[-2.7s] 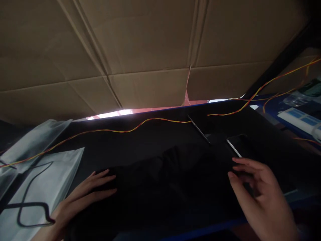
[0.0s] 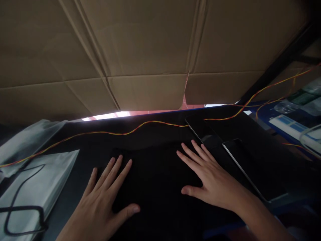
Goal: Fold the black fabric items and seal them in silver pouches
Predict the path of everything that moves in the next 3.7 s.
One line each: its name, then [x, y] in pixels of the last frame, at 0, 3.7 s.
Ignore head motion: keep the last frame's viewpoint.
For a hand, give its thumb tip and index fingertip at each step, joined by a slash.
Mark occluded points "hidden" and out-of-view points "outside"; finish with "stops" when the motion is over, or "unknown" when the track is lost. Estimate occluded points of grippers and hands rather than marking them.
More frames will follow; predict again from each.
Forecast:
black fabric item: [158, 191] [167, 197]
left hand: [137, 201]/[129, 164] outside/[150, 214]
right hand: [180, 191]/[177, 153] [176, 216]/[160, 202]

